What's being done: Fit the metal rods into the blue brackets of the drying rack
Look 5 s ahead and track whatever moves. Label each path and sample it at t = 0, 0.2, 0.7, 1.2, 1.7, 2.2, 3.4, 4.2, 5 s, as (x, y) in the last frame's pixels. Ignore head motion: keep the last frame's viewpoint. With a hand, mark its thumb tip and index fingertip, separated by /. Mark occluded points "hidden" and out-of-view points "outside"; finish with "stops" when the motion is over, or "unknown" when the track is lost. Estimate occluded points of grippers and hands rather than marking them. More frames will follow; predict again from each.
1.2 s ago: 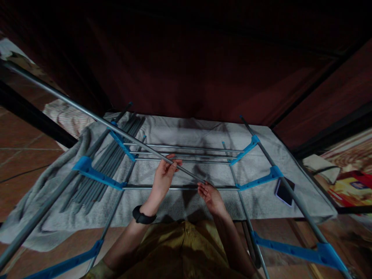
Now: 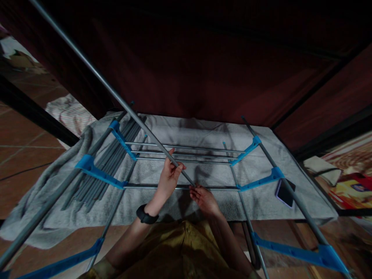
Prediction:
silver metal rod: (144, 128) (147, 125) (153, 124) (176, 119) (209, 137) (185, 160) (187, 176) (195, 176) (196, 176)
left hand: (183, 166)/(176, 151) (186, 169)/(179, 154) (184, 170)/(179, 155) (180, 168)/(177, 154) (172, 168)/(175, 162) (161, 172)/(166, 168) (161, 181)/(170, 177) (157, 179)/(162, 177) (152, 178)/(158, 175)
right hand: (195, 188)/(196, 186) (194, 188)/(194, 186) (193, 189)/(192, 185) (197, 186)/(197, 184) (207, 180)/(207, 178) (215, 176)/(215, 173) (223, 176)/(225, 176) (227, 178)/(228, 178) (229, 177)/(230, 178)

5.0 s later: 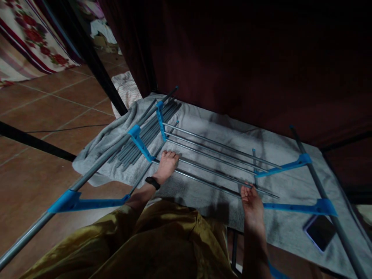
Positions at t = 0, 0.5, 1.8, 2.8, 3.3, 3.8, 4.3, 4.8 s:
silver metal rod: (216, 173) (217, 172) (214, 170) (213, 169) (213, 169) (211, 169) (204, 165) (202, 164)
left hand: (175, 161)/(181, 160) (175, 158)/(175, 151) (176, 152)/(176, 153) (181, 155)/(179, 155) (182, 154)/(178, 156) (187, 156)/(182, 159) (176, 152)/(175, 152) (188, 159)/(184, 159)

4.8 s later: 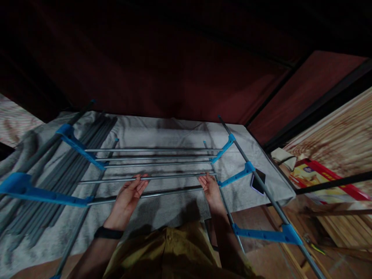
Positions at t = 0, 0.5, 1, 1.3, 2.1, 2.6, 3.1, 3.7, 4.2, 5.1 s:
silver metal rod: (158, 177) (157, 177) (155, 177) (156, 177) (155, 175) (150, 170) (148, 166) (133, 162) (124, 157) (119, 133)
left hand: (140, 179)/(134, 183) (140, 180)/(132, 183) (145, 177)/(139, 181) (147, 176)/(142, 181) (135, 172)/(134, 178) (139, 166)/(139, 167) (143, 163)/(142, 163) (147, 164)/(142, 161) (150, 166)/(144, 162) (165, 177)/(161, 171)
right hand: (206, 174)/(208, 177) (211, 176)/(214, 173) (212, 178)/(215, 176) (213, 179)/(216, 177) (212, 179)/(214, 179) unknown

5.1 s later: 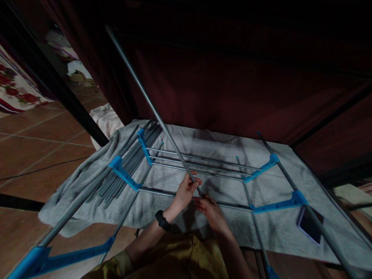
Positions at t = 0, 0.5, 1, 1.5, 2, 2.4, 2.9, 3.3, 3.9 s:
silver metal rod: (170, 138) (181, 134) (207, 139) (210, 165) (202, 178) (199, 183) stops
left hand: (199, 182)/(196, 176) (195, 180)/(194, 173) (186, 178)/(188, 172) (169, 180)/(174, 177) (163, 183)/(169, 181) (163, 184)/(169, 182) (163, 184)/(169, 182) (162, 186)/(170, 184) (156, 182)/(160, 177)
right hand: (200, 199)/(199, 197) (200, 198)/(199, 194) (214, 192)/(213, 189) (222, 189)/(222, 186) (227, 189)/(228, 185) (235, 190)/(238, 189) (242, 190)/(243, 190) (242, 193)/(244, 193) (246, 196)/(245, 195)

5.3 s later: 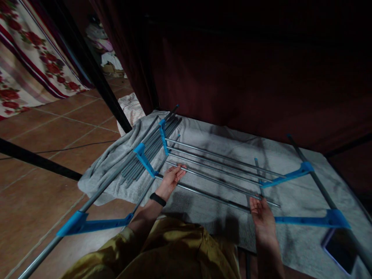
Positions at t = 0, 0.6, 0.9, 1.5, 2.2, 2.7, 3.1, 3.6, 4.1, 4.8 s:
left hand: (181, 167)/(181, 166) (185, 168)/(182, 169) (189, 171)/(187, 170) (192, 171)/(191, 171) (192, 173)/(191, 171) (185, 168)/(186, 168) (173, 164)/(176, 164) (172, 164)/(173, 163) (183, 167)/(184, 168) (190, 171)/(188, 171)

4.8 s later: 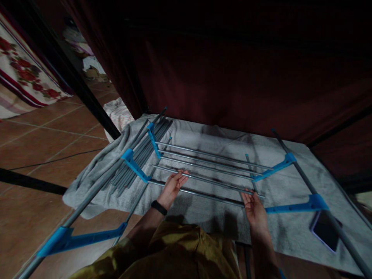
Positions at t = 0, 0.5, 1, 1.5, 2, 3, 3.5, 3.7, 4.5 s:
left hand: (183, 173)/(181, 173) (184, 174)/(180, 175) (184, 175)/(179, 176) (182, 174)/(181, 173) (182, 175)/(181, 173) (156, 169)/(160, 166) (153, 168)/(158, 165) (155, 168)/(159, 166) (181, 171)/(179, 174)
right hand: (253, 193)/(253, 195) (254, 192)/(253, 195) (254, 192)/(252, 196) (251, 194)/(251, 194) (251, 194)/(252, 194) (252, 195)/(261, 193) stops

